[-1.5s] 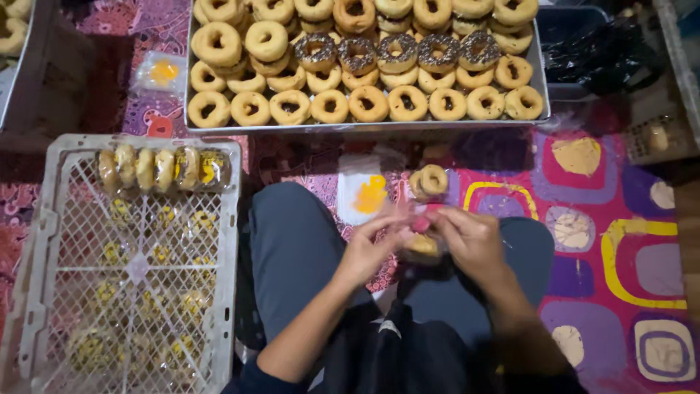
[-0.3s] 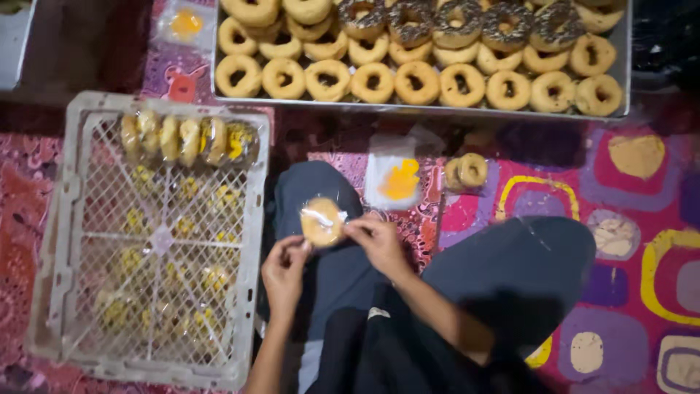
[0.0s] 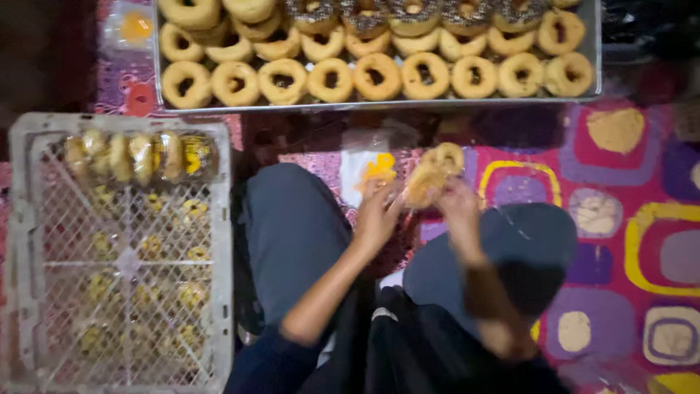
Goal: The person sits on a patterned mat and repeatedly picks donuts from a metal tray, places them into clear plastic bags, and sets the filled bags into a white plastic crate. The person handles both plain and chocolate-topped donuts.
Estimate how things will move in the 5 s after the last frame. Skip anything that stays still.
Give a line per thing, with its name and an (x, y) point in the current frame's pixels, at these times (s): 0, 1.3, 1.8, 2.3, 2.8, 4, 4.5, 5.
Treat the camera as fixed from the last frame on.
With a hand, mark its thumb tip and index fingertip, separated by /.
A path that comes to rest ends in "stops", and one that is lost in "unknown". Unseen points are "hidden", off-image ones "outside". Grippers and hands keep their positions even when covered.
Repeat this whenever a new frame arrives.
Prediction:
bagged donut: (423, 186) outside (5, 163) stops
pair of bagged donuts: (446, 160) (21, 177) (42, 156) stops
chocolate sprinkle donut: (518, 9) (518, 9) (518, 9) (518, 9) (518, 9) (518, 9) (518, 9) (448, 182)
clear bag with yellow label: hidden hidden hidden hidden hidden hidden (329, 144) (379, 140)
left hand: (400, 198)/(398, 186) (29, 175)/outside (188, 184)/(159, 163) (347, 173)/(330, 150) (341, 164)/(333, 154) (348, 184)/(337, 147) (316, 138)/(329, 136) (359, 133)/(382, 126)
right hand: (434, 190)/(439, 179) (393, 251)/(388, 234) (393, 203)/(393, 194) (369, 176)/(397, 150) (394, 147)/(399, 145) (344, 153)/(347, 150) (394, 175)/(392, 151) (454, 195)/(532, 115)

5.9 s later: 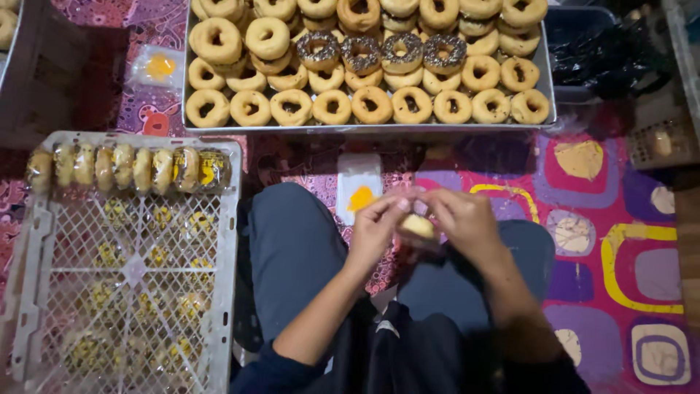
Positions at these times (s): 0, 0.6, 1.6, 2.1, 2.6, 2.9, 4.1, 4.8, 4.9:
chocolate sprinkle donut: (418, 229) (401, 296) (401, 173) (413, 174) stops
clear bag with yellow label: (418, 222) (399, 294) (400, 172) (413, 174) stops
chocolate sprinkle donut: (443, 51) (443, 51) (443, 51) (443, 51) (443, 51) (428, 166) (407, 234) (380, 282) (361, 280)
clear bag with yellow label: hidden hidden hidden hidden (312, 156) (344, 152) (407, 226) (380, 282) (360, 280)
left hand: (407, 203)/(403, 186) (414, 276)/(427, 267) (347, 216)/(330, 190) (351, 201)/(332, 169) (309, 151)/(330, 148) (343, 140)/(367, 133) (397, 216)/(408, 210) (365, 255)/(384, 243) (328, 240)/(334, 240)
right hand: (430, 198)/(421, 189) (426, 302)/(406, 273) (404, 179)/(417, 172) (348, 193)/(351, 197) (418, 97)/(475, 38) (430, 170)/(501, 108) (434, 215)/(428, 200) (384, 284)/(381, 273) (375, 236)/(363, 235)

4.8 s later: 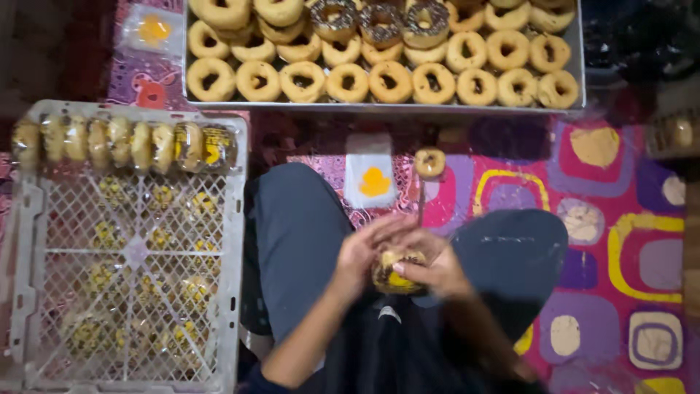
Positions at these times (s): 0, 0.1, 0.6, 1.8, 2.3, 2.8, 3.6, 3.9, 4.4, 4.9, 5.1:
chocolate sprinkle donut: (398, 270) (376, 267) (346, 220) (442, 160) stops
clear bag with yellow label: (398, 270) (375, 267) (346, 219) (442, 160) stops
chocolate sprinkle donut: (425, 19) (425, 19) (425, 19) (425, 19) (422, 169) (403, 170) (416, 283) (433, 289) (438, 292) (431, 283) (402, 280)
clear bag with yellow label: hidden hidden hidden (316, 148) (385, 144) (396, 157) (420, 288) (437, 291) (437, 294) (429, 284) (399, 280)
left hand: (389, 243)/(409, 232) (348, 225)/(354, 225) (327, 236)/(323, 224) (308, 137)/(329, 133) (351, 137)/(372, 128) (396, 156)/(401, 152) (419, 252)/(427, 244) (426, 260)/(430, 254) (427, 269)/(429, 263) (421, 253)/(422, 247) (393, 238)/(398, 233)
right hand: (404, 273)/(401, 261) (396, 223)/(382, 221) (361, 223)/(361, 212) (405, 112)/(435, 70) (423, 187)/(486, 130) (438, 186)/(468, 147) (494, 221)/(501, 213) (477, 227)/(480, 213) (461, 235)/(465, 217) (438, 239)/(442, 231) (476, 190)/(480, 179)

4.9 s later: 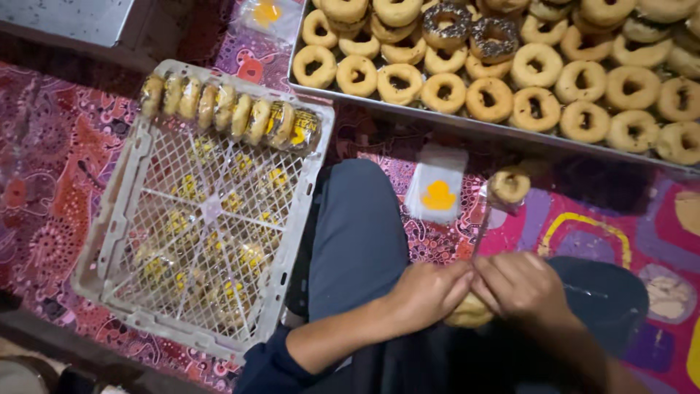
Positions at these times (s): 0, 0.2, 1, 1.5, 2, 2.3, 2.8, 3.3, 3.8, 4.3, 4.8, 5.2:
chocolate sprinkle donut: hidden hidden hidden hidden hidden hidden hidden hidden (444, 204) (267, 174) (277, 173) (284, 173)
clear bag with yellow label: hidden hidden hidden hidden hidden hidden hidden hidden (444, 204) (267, 174) (277, 173) (284, 173)
chocolate sprinkle donut: (510, 185) (510, 185) (510, 185) (510, 185) (510, 185) (510, 185) (510, 185) (510, 185) (450, 194) (251, 167) (256, 164) (260, 162)
clear bag with yellow label: (510, 185) (510, 185) (510, 185) (510, 185) (510, 185) (510, 185) (510, 185) (510, 185) (450, 194) (251, 167) (256, 164) (260, 162)
chocolate sprinkle donut: (469, 310) (441, 298) (460, 304) (466, 296) (466, 296) (438, 317) (348, 189) (463, 202) (445, 186) (234, 161) stops
clear bag with yellow label: (469, 310) (441, 298) (461, 303) (467, 296) (467, 295) (438, 316) (347, 189) (463, 202) (446, 186) (234, 161) stops
left hand: (468, 277)/(470, 270) (443, 254)/(448, 251) (449, 277)/(452, 272) (456, 268)/(459, 262) (460, 270)/(464, 264) (445, 297)/(458, 291) (333, 224)/(332, 224) (440, 208)/(438, 197) (451, 208)/(424, 174) (282, 178)/(210, 155) (324, 178)/(292, 155) (422, 205)/(411, 157)
right hand: (488, 266)/(494, 258) (539, 224)/(546, 213) (497, 251)/(500, 235) (526, 250)/(529, 242) (503, 255)/(507, 245) (454, 313)/(441, 273) (378, 222)/(378, 215) (472, 207)/(474, 201) (477, 211)/(476, 192) (473, 201)/(468, 192) (459, 202)/(460, 194) (418, 171)/(423, 169)

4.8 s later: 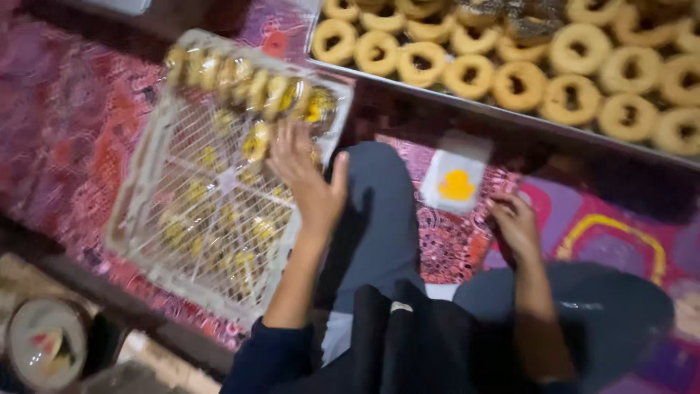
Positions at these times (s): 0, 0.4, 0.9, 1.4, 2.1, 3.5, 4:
chocolate sprinkle donut: (537, 31) (537, 31) (537, 31) (537, 122) (510, 200) (387, 217) (533, 192)
clear bag with yellow label: hidden hidden (429, 147) (435, 114) (524, 195) (387, 216) (533, 192)
left hand: (351, 166)/(322, 138) (449, 203)/(445, 152) (404, 134)/(421, 138) (408, 110)/(442, 103) (513, 214)/(508, 169) (367, 222)/(367, 218) (463, 195)/(449, 154)
right hand: (489, 205)/(491, 197) (451, 167)/(456, 166) (448, 202)/(442, 174) (523, 127)/(646, 63) (538, 224)/(554, 204) (409, 227)/(414, 219) (491, 168)/(497, 166)

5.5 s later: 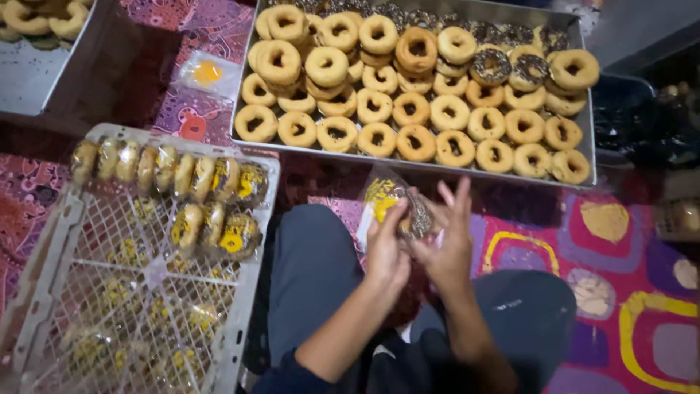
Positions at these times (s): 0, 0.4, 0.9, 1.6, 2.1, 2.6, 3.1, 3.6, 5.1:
chocolate sprinkle donut: (416, 217) (432, 261) (440, 326) (332, 239) (426, 209) (440, 211) stops
clear bag with yellow label: (388, 202) (437, 266) (443, 330) (332, 240) (426, 209) (440, 211) stops
chocolate sprinkle donut with pale base: (326, 66) (326, 66) (326, 66) (326, 66) (326, 66) (326, 66) (314, 66) (378, 229) (440, 331)
clear bag with yellow label: hidden hidden hidden hidden hidden hidden (294, 178) (347, 182) (436, 330)
left hand: (391, 200)/(399, 193) (421, 227)/(417, 217) (438, 320)/(452, 316) (314, 270)/(314, 268) (368, 251)/(355, 227) (384, 228)/(363, 198) (270, 176)/(289, 170) (349, 191)/(353, 183) (427, 311)/(430, 298)
right hand: (403, 232)/(466, 176) (453, 251)/(450, 236) (498, 280)/(505, 233) (364, 259)/(363, 258) (427, 215)/(435, 208) (376, 226)/(378, 224) (330, 88)/(325, 72) (396, 226)/(383, 214) (445, 312)/(444, 292)

